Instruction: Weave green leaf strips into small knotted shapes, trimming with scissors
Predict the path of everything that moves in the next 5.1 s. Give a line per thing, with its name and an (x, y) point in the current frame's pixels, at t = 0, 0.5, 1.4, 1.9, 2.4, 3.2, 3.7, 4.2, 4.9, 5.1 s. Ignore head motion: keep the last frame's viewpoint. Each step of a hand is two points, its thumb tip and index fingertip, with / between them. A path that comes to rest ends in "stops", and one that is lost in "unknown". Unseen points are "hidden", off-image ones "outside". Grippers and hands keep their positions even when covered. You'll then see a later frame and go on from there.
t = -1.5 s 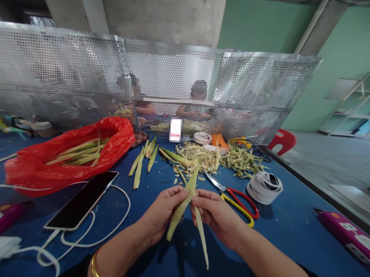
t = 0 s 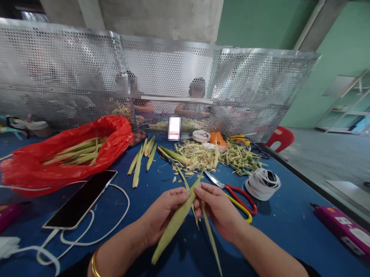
green leaf: (176, 218) (172, 216) (164, 207) (170, 216) (179, 211) (171, 199) (188, 205) (191, 206) (191, 209) (191, 205)
thin pale leaf strip: (210, 233) (209, 230) (224, 232) (205, 234) stops
left hand: (192, 193)/(194, 204) (184, 184)/(178, 191) (178, 179)/(174, 185) (183, 183)/(183, 192) (186, 187)/(183, 193) (177, 179)/(174, 183) (190, 188)/(188, 196) (194, 196)/(191, 199) stops
right hand: (195, 186)/(194, 197) (193, 191)/(197, 204) (201, 182)/(203, 193) (197, 183)/(196, 183) (197, 186)/(195, 194) (231, 167)/(227, 164) (185, 203)/(193, 206) (190, 199)/(190, 203) (191, 202)/(190, 206) (192, 198)/(191, 202)

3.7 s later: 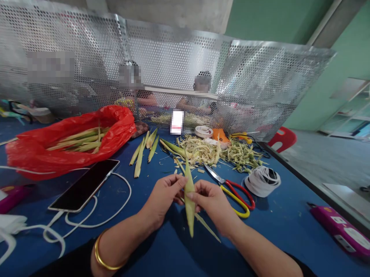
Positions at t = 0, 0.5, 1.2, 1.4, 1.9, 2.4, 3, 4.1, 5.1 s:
green leaf: (189, 195) (192, 197) (192, 200) (192, 196) (190, 198) (187, 199) (183, 198) (181, 213) (167, 201)
curved green leaf strip: hidden hidden hidden hidden hidden hidden (202, 199) (201, 218) (229, 212)
left hand: (192, 180)/(189, 187) (195, 187)/(192, 191) (195, 188)/(192, 194) (193, 186)/(192, 192) (190, 183)/(188, 190) (190, 183)/(188, 191) (193, 184)/(189, 192) (198, 185)/(192, 196) (179, 172)/(175, 178)
right hand: (186, 193)/(194, 197) (191, 190)/(191, 194) (192, 193)/(191, 197) (193, 189)/(192, 193) (196, 184)/(194, 192) (196, 184)/(199, 193) (199, 178)/(197, 189) (195, 185)/(199, 194) (221, 178)/(223, 184)

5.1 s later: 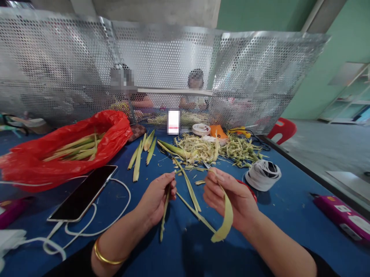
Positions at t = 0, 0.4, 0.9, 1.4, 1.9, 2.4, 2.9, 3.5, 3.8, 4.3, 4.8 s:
green leaf: (166, 204) (174, 210) (179, 226) (178, 223) (170, 201) (172, 194) (177, 191) (174, 188) (167, 185) (172, 190) (177, 195)
curved green leaf strip: (227, 212) (193, 201) (196, 221) (197, 215) (185, 194) (177, 197) (181, 192) (180, 191) (170, 189) (176, 192) (181, 199)
narrow green leaf strip: (190, 188) (190, 188) (190, 188) (190, 188) (190, 188) (190, 188) (190, 188) (190, 188) (190, 188) (188, 180) (177, 178)
left hand: (176, 173)/(173, 180) (187, 183)/(187, 185) (199, 196)/(200, 197) (199, 194)/(203, 200) (173, 172)/(176, 172) (168, 170)/(170, 171) (176, 174)/(179, 175) (173, 175)/(175, 174) (169, 173)/(171, 173) (175, 179)/(178, 179) (179, 180)/(183, 177)
right hand: (217, 177)/(220, 183) (204, 178)/(206, 185) (193, 188)/(197, 190) (194, 184)/(197, 189) (183, 201)/(182, 212) (175, 213)/(184, 225) (183, 200)/(182, 214) (187, 196)/(188, 208) (194, 199)/(201, 200) (190, 188)/(196, 194) (182, 199)/(188, 203)

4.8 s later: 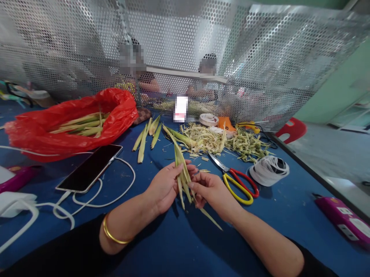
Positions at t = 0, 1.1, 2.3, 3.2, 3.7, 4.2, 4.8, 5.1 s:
green leaf: (181, 179) (173, 169) (171, 153) (164, 147) (172, 156) (170, 153) (175, 157) (173, 157)
curved green leaf strip: (185, 183) (176, 173) hidden hidden hidden hidden hidden hidden
narrow green leaf strip: (183, 163) (193, 161) (190, 154) (180, 147) (187, 157) (184, 153) (194, 158) (190, 164)
red and yellow scissors: (235, 179) (235, 179) (228, 176) (230, 185) (225, 189) (228, 179) (229, 180) (230, 181)
left hand: (184, 165)/(189, 163) (177, 159)/(181, 158) (189, 157)/(184, 168) (179, 152)/(179, 161) (187, 159)/(185, 168) (183, 155)/(182, 164) (191, 161)/(190, 172) (189, 160)/(186, 157)
right hand: (187, 183)/(192, 188) (197, 176)/(197, 184) (235, 180)/(226, 166) (214, 188)/(213, 171) (209, 185)/(205, 175) (217, 173)/(216, 164) (211, 163)/(205, 150) (205, 161)/(201, 164)

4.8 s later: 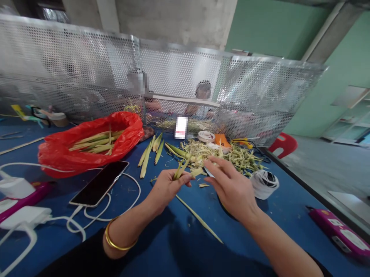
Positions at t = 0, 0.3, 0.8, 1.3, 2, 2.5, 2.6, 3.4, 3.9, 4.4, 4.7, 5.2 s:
green leaf: (179, 172) (177, 172) (175, 182) (176, 182) (177, 180) (177, 177) (176, 175) (174, 170) (177, 176) (187, 194) (189, 194) (190, 190)
thin pale leaf strip: (199, 219) (199, 219) (199, 219) (199, 219) (199, 219) (199, 219) (199, 219) (199, 219) (198, 195) (196, 191) (196, 190) (197, 185)
narrow green leaf strip: (195, 172) (192, 178) (209, 156) (180, 177) (180, 180) hidden hidden hidden hidden hidden hidden hidden
red and yellow scissors: (230, 193) (233, 193) (239, 194) stops
left hand: (193, 175)/(192, 185) (191, 175)/(189, 172) (179, 168)/(186, 169) (179, 167)/(185, 169) (180, 165)/(182, 168) (182, 165)/(184, 171) (182, 165)/(185, 170) (178, 165)/(181, 168) (181, 172)/(184, 175) (194, 185)/(198, 191) (195, 187)/(196, 193) (198, 185)/(197, 192)
right hand: (209, 177)/(204, 165) (205, 175)/(201, 178) (213, 166)/(213, 168) (186, 192)/(187, 202) (184, 196)/(182, 207) (179, 201)/(181, 212) (179, 200)/(181, 211) (192, 202)/(194, 200) (197, 182)/(200, 187) stops

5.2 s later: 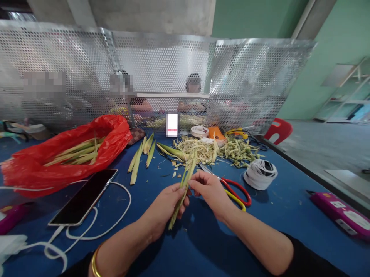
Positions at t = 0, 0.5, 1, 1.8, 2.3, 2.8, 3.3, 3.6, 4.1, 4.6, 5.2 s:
green leaf: (182, 192) (193, 179) (186, 192) (182, 198) (179, 196) (186, 204) (222, 195) (218, 198) (205, 192) (193, 188) (188, 182)
thin pale leaf strip: (186, 189) (200, 180) (198, 200) (191, 201) (191, 202) (196, 210) (234, 202) (231, 206) (217, 199) (203, 195) (197, 188)
red and yellow scissors: (230, 191) (230, 191) (230, 191) (230, 191) (230, 191) (230, 191) (230, 191) (230, 191) (230, 191) (230, 191) (251, 209)
white tape roll: (260, 174) (260, 174) (260, 174) (260, 174) (260, 174) (261, 173) (263, 163) (268, 164) (260, 176) (268, 169) (268, 169)
left hand: (190, 186)/(190, 194) (191, 183)/(191, 198) (187, 177)/(191, 184) (206, 174)/(206, 179) (197, 168)/(197, 172) (206, 173)/(206, 177) (239, 170)/(240, 173) (234, 172)/(236, 175) (219, 165)/(220, 165) (209, 162)/(208, 162) (200, 154)/(202, 154)
right hand: (187, 181)/(191, 186) (202, 162)/(206, 171) (201, 164)/(203, 171) (202, 165)/(203, 171) (247, 157)/(260, 153) (260, 177)/(251, 159) (260, 164)/(254, 149) (266, 171)/(255, 149) (248, 172)/(251, 160) (253, 175)/(247, 163) (248, 218)/(236, 192)

